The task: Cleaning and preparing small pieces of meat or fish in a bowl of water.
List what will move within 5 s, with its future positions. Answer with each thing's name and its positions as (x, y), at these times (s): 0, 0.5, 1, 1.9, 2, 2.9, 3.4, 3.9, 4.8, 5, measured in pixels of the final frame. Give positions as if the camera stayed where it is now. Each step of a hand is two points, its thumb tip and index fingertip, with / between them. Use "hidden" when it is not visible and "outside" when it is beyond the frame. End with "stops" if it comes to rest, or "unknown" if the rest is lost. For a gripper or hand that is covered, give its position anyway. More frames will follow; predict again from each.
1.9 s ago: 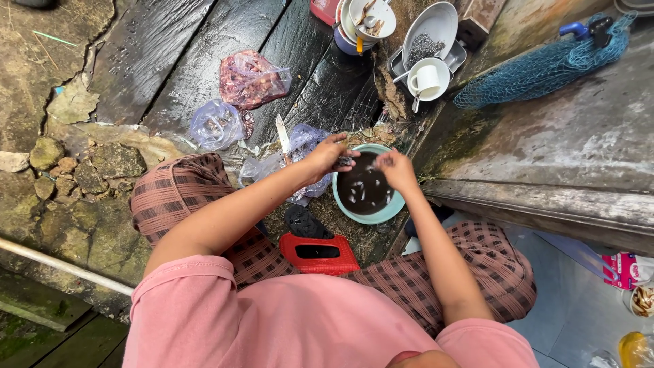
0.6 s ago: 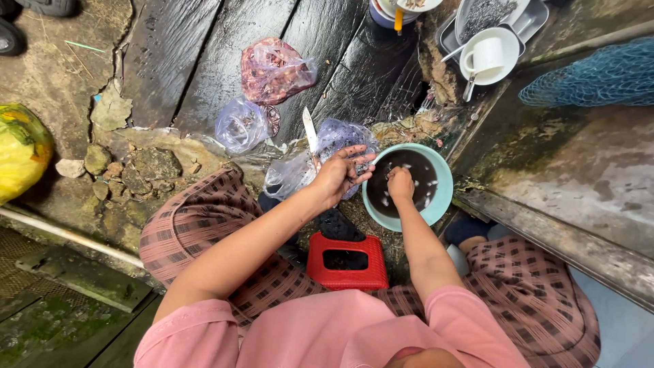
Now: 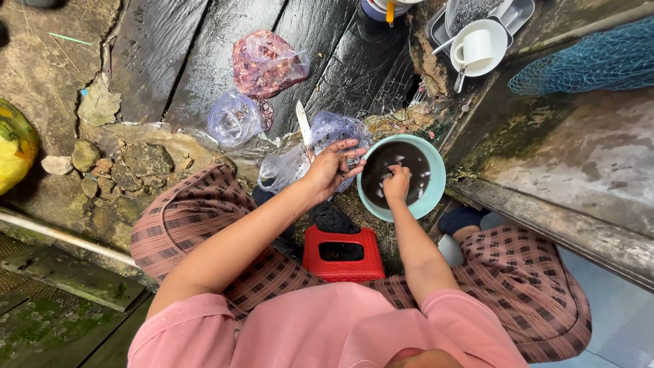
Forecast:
small clump of grey squid: (347, 166) (346, 169) (348, 167) (343, 161) (340, 161) (349, 187) (355, 192) (349, 189) stops
left hand: (346, 167)/(355, 142) (344, 171)/(354, 147) (346, 168)/(355, 144) (340, 162)/(350, 143) (336, 160)/(350, 143) (350, 195)/(366, 162) (362, 189)/(367, 177) (356, 177)/(365, 176) (363, 189)/(368, 176) (360, 181)/(365, 174)
right hand: (391, 175)/(390, 167) (377, 177)/(378, 171) (386, 157)/(386, 158) (384, 115)/(384, 110) (380, 114)/(383, 110) (362, 191)/(367, 181) (380, 185)/(379, 185) (390, 177)/(388, 178) (380, 187)/(380, 180) (379, 189)/(383, 180)

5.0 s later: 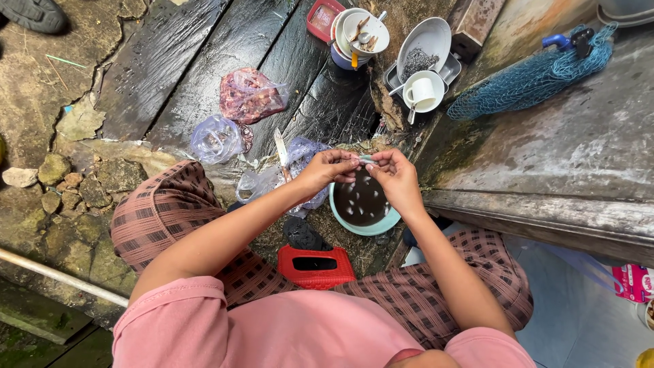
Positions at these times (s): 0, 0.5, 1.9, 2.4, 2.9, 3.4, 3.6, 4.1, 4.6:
small grey squid piece: (365, 160) (366, 160) (362, 165) (361, 165) (365, 192) hidden hidden hidden hidden
left hand: (354, 162)/(357, 160) (352, 158)/(357, 156) (355, 163)/(359, 163) (351, 158)/(359, 160) (336, 162)/(345, 149) (345, 167)/(345, 147) (345, 169)/(347, 145) (346, 167)/(345, 145) (340, 157)/(346, 155)
right hand: (370, 168)/(373, 161) (377, 163)/(375, 157) (372, 171)/(373, 170) (368, 169)/(367, 169) (367, 190)/(369, 191) (357, 164)/(357, 163) (358, 165)/(358, 164) (362, 153)/(360, 154) (369, 124)/(376, 124)

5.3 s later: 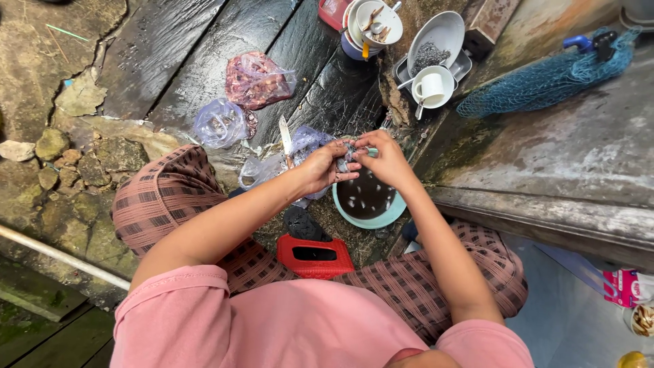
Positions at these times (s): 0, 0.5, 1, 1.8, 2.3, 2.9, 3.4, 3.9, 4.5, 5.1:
purple plastic bag of small squid: (311, 189) (311, 189) (311, 189) (311, 189) (311, 189) (311, 189) (311, 189) (311, 189) (313, 178) (319, 172)
small clump of grey squid: (345, 158) (347, 167) (351, 167) (352, 169) (349, 164) (359, 161) hidden hidden hidden hidden
left hand: (344, 147)/(354, 142) (346, 154)/(358, 144) (354, 167)/(357, 141) (353, 175)/(356, 144) (352, 174)/(353, 133) (341, 148)/(342, 134) (334, 99)/(341, 90) (319, 117)/(327, 112) (325, 135)/(329, 125) (318, 160)/(321, 130)
right hand: (357, 158)/(357, 147) (377, 150)/(378, 146) (376, 151)/(378, 148) (376, 150)/(375, 150) (355, 168)/(353, 160) (362, 163)/(363, 163) (362, 149)/(363, 150) (333, 140)/(339, 136) (323, 151)/(329, 155) (341, 142)/(341, 141)

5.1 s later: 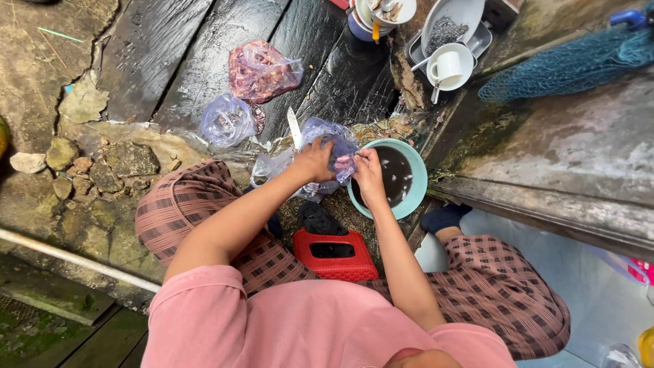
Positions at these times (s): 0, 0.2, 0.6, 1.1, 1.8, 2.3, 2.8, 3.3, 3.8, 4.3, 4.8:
purple plastic bag of small squid: (332, 172) (336, 169) (332, 169) (330, 187) (322, 174) (321, 177) (318, 177) (318, 174) (319, 171) (316, 177) (322, 191)
large handful of grey squid: hidden hidden hidden hidden hidden hidden hidden hidden hidden (323, 170) (341, 146)
left hand: (331, 176)/(333, 142) (319, 156)/(322, 148) (325, 143)/(327, 142) (312, 179)/(307, 173) (304, 157)/(304, 151) (309, 173)/(316, 156) (302, 181)/(308, 149) (311, 171)/(321, 154) (306, 169)/(313, 160) (315, 151)/(318, 147) (339, 127)/(349, 135)
right hand: (355, 157)/(355, 156) (368, 158)/(368, 156) (351, 182)/(358, 175) (361, 178)/(353, 176) (354, 174)/(359, 169) (335, 176)/(346, 156) (330, 181)/(332, 171) (317, 183)/(320, 158) (323, 185)/(320, 164) (321, 177)/(326, 165) (338, 159)/(342, 138)

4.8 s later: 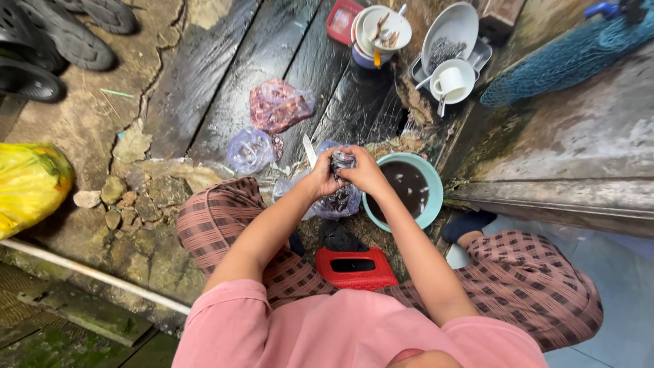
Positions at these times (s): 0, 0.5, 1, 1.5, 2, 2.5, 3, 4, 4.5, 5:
large handful of grey squid: (342, 162) (345, 160) (350, 161) (359, 163) (355, 161) (356, 168) (354, 170) (356, 174) stops
left hand: (340, 145)/(350, 152) (338, 138)/(355, 140) (350, 137)/(360, 143) (364, 140)/(371, 145) (367, 149)/(368, 151) (367, 154)/(371, 159) (369, 157)/(374, 163) (369, 162)/(370, 167) (369, 163)/(370, 172) (365, 159)/(368, 168)
right hand: (340, 172)/(343, 153) (364, 151)/(372, 148) (359, 158)/(358, 146) (374, 145)/(380, 139) (385, 140)/(382, 134) (383, 150)/(381, 145) (385, 152)/(385, 147) (384, 161)/(386, 152) (400, 146)/(403, 143) (385, 161)/(386, 160)

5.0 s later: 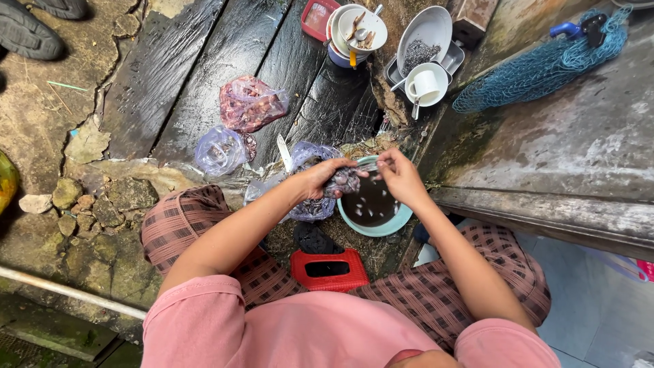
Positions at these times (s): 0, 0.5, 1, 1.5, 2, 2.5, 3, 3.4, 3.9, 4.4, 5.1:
large handful of grey squid: (342, 181) (334, 170) (339, 170) (335, 167) (339, 174) (345, 171) (344, 169) (345, 171) (345, 169) (342, 168) (340, 166)
left hand: (355, 163)/(358, 171) (335, 146)/(346, 154) (336, 143)/(358, 154) (333, 141)/(353, 150) (344, 151)/(351, 157) (354, 155)/(362, 159) (350, 149)/(356, 154) (353, 152)/(359, 158) (355, 153)/(360, 158) (352, 149)/(357, 155) (348, 143)/(355, 154)
right hand: (376, 164)/(377, 163) (389, 170)/(389, 171) (375, 130)/(373, 123) (350, 179)/(346, 167) (356, 173)/(358, 163) (369, 153)/(370, 152) (358, 168)/(365, 157) (355, 170)/(357, 152) (369, 155)/(360, 151) (366, 160)/(369, 157) (376, 160)/(378, 158)

